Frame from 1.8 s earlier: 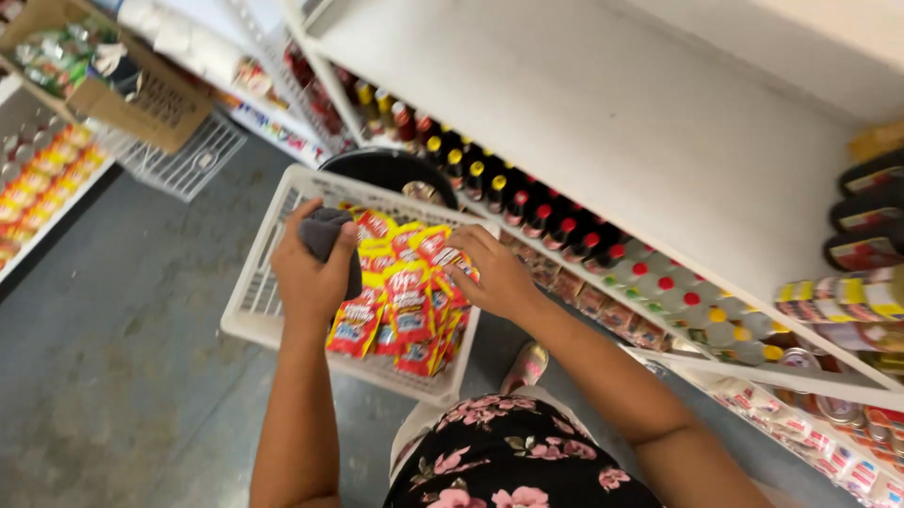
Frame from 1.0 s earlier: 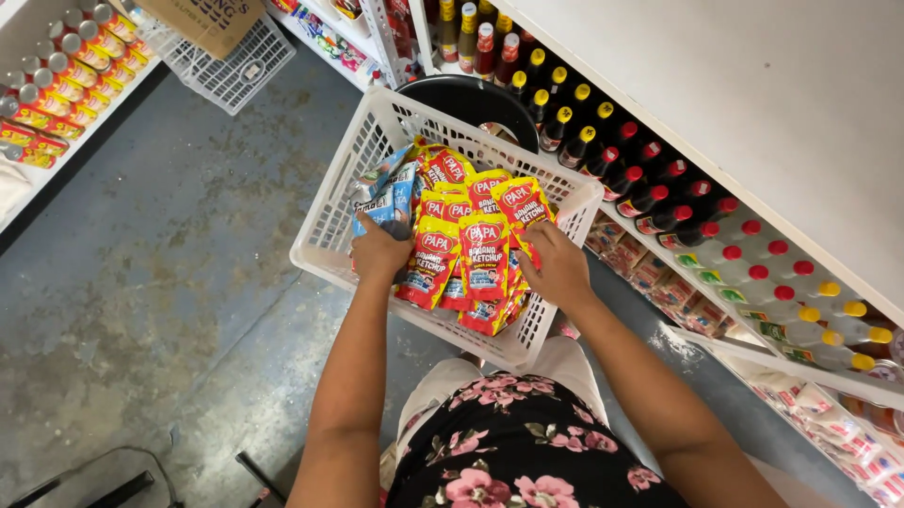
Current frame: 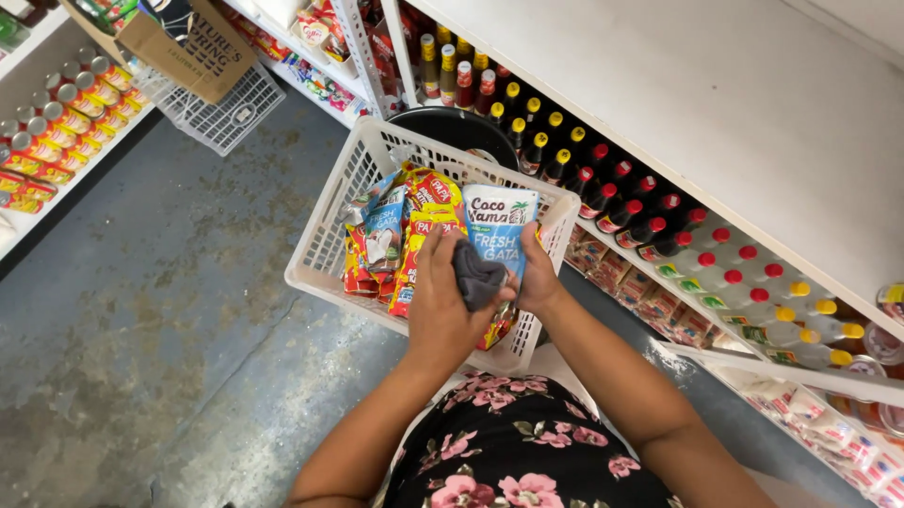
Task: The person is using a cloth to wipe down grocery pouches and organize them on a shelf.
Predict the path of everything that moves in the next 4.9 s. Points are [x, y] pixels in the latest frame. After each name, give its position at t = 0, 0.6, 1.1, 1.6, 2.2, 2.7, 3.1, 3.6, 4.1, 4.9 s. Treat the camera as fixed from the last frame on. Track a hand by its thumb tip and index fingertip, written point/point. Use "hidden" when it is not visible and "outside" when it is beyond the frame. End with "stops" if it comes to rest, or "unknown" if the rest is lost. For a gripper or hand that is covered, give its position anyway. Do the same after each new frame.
dark gray cloth: [477, 275] [513, 226] [525, 276] [452, 239] [428, 237] [544, 254] [496, 211] [477, 254] [513, 277] [561, 142]
blue Coco Mama pouch: [499, 237] [515, 270] [556, 217] [498, 235] [505, 258] [510, 231] [517, 266] [558, 217] [575, 203] [566, 260]
left hand: [509, 291]/[460, 234] [515, 227]/[498, 203] [532, 301]/[521, 266] [481, 243]/[462, 218] [466, 235]/[428, 210] [564, 293]/[556, 229] [511, 220]/[488, 168] [497, 269]/[484, 227] [540, 298]/[519, 245] [589, 158]/[569, 109]
right hand: [533, 225]/[478, 222] [559, 236]/[496, 223] [576, 194]/[517, 179] [516, 209]/[513, 192] [548, 214]/[511, 183] [613, 227]/[519, 194] [598, 245]/[505, 199] [627, 189]/[557, 154] [617, 177]/[568, 150] [595, 249]/[554, 220]

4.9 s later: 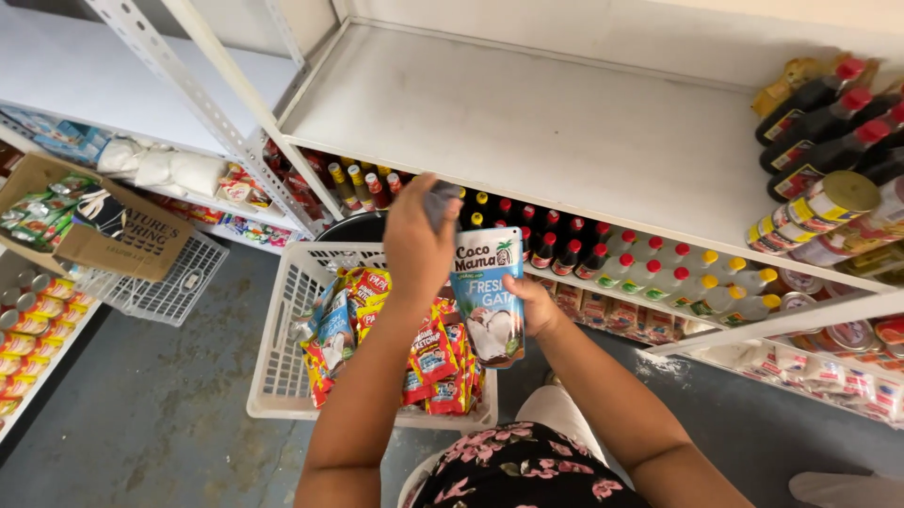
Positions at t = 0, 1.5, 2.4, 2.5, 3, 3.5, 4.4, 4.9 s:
dark gray cloth: [439, 205] outside outside outside outside [384, 259] [347, 325] [416, 299]
blue Coco Mama pouch: [490, 294] outside outside outside outside stops
blue Coco Mama pouch: [333, 333] hidden hidden hidden hidden hidden [341, 304] [443, 284]
left hand: [464, 209]/[435, 180] outside outside outside outside [403, 251]/[390, 231] [355, 332]/[341, 332] [444, 304]/[398, 271]
right hand: [511, 277]/[476, 265] outside outside outside outside [455, 283]/[447, 264] [418, 329]/[415, 321] [486, 258]/[426, 264]

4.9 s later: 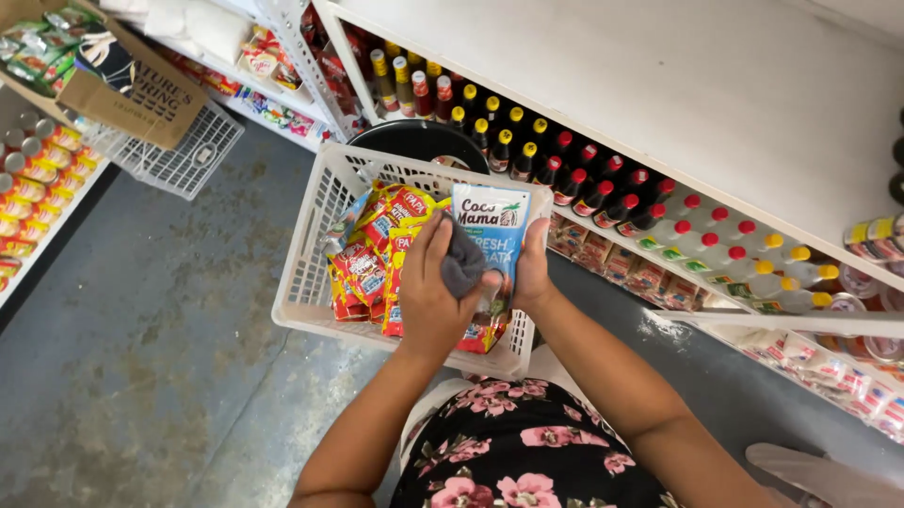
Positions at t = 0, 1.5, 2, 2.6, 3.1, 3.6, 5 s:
dark gray cloth: [462, 261] [654, 205] [810, 268] [734, 244] [900, 191] outside outside
blue Coco Mama pouch: [490, 243] [722, 252] [901, 223] [749, 175] [900, 167] outside outside
left hand: [493, 273]/[446, 225] [695, 217]/[643, 163] [788, 291]/[851, 230] [729, 245]/[743, 218] outside unknown
right hand: [544, 221]/[470, 212] [792, 217]/[721, 162] outside/[879, 141] [793, 134]/[747, 130] outside/[879, 138] outside outside

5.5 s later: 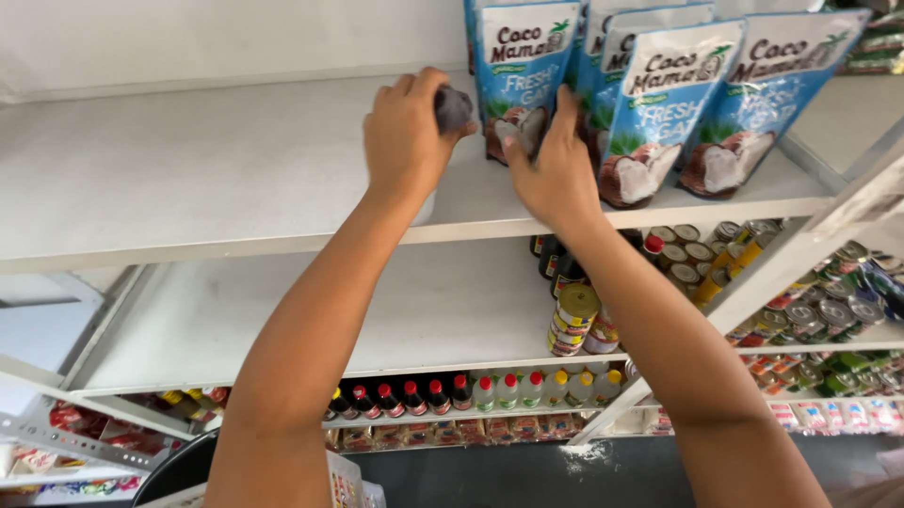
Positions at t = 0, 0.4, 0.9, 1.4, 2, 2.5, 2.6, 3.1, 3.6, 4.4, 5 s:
dark gray cloth: [452, 109] [214, 433] outside outside outside outside outside [309, 494] outside [429, 462] [523, 376]
blue Coco Mama pouch: [524, 79] [525, 123] stops
blue Coco Mama pouch: outside outside outside outside outside outside outside outside [364, 473] [479, 415] [548, 354]
left hand: [475, 125]/[445, 85] [259, 416]/[182, 397] outside outside outside outside outside [328, 487]/[285, 447] outside/[333, 507] [465, 475]/[409, 417] [548, 407]/[513, 336]
right hand: [508, 143]/[567, 89] [338, 432]/[334, 365] outside outside outside [310, 481]/[277, 501] [316, 482]/[280, 504] [410, 489]/[348, 480] [425, 436]/[368, 409] [504, 369]/[451, 344] [562, 368]/[517, 331]

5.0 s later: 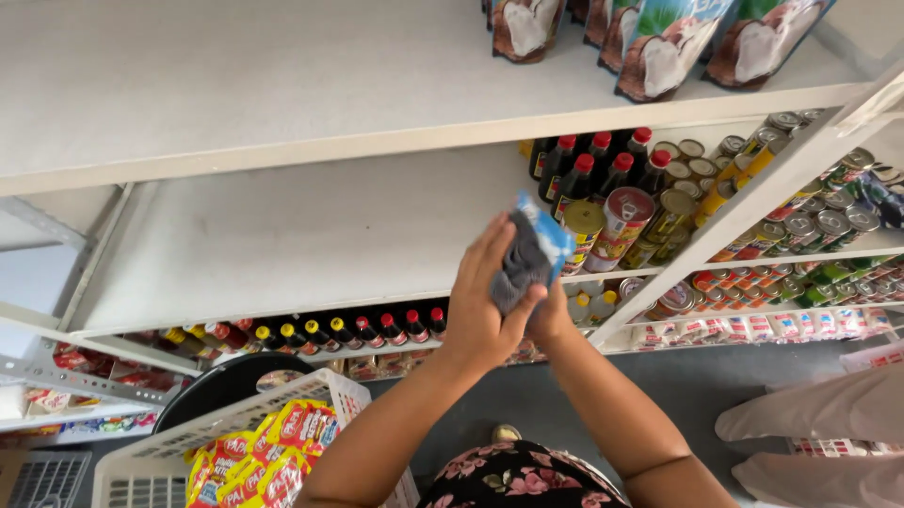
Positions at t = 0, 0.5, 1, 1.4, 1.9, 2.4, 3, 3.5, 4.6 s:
dark gray cloth: [520, 264] [520, 90] [479, 7] [488, 23] [495, 20] [306, 232] outside [259, 503] outside
blue Coco Mama pouch: [544, 247] [593, 6] outside outside outside outside stops
red and yellow Papa banana ketchup pouch: [282, 483] [282, 483] [282, 483] [282, 483] [282, 483] [282, 483] [282, 483] [282, 483] [301, 493]
left hand: [545, 291]/[509, 225] [533, 106]/[524, 38] [496, 18]/outside [513, 50]/[480, 11] [515, 44]/[481, 12] [357, 228]/[294, 188] outside [273, 489]/[256, 485] outside
right hand: [557, 262]/[512, 234] [623, 9]/outside outside outside outside [434, 265]/[467, 157] [309, 473]/[298, 441] [314, 464]/[304, 436] [321, 493]/[319, 453]

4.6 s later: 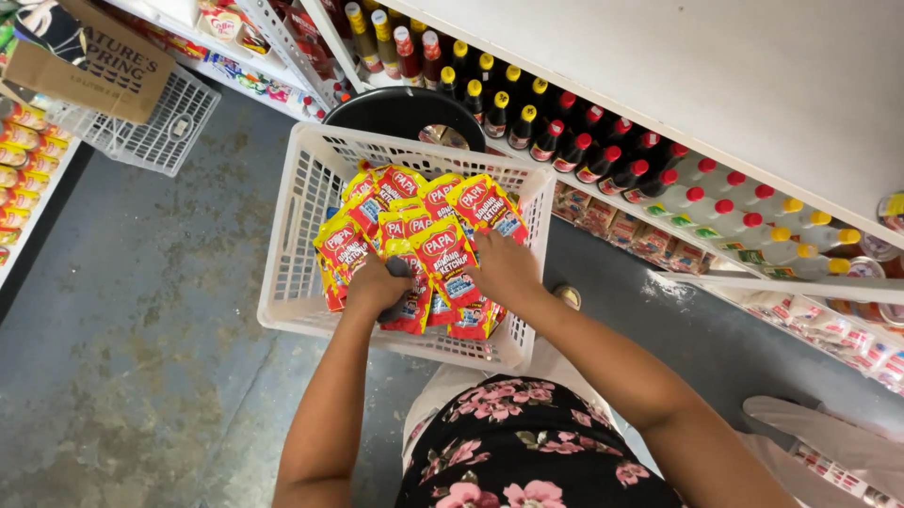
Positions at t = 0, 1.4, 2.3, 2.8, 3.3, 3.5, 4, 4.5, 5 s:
dark gray cloth: [397, 271] [600, 235] outside outside hidden hidden hidden hidden hidden
red and yellow Papa banana ketchup pouch: [448, 262] [624, 184] outside outside hidden hidden hidden hidden hidden
left hand: [413, 285]/[376, 263] [593, 280]/[625, 231] [854, 338]/outside outside unknown
right hand: [468, 274]/[479, 239] [685, 172]/[615, 136] outside outside outside unknown

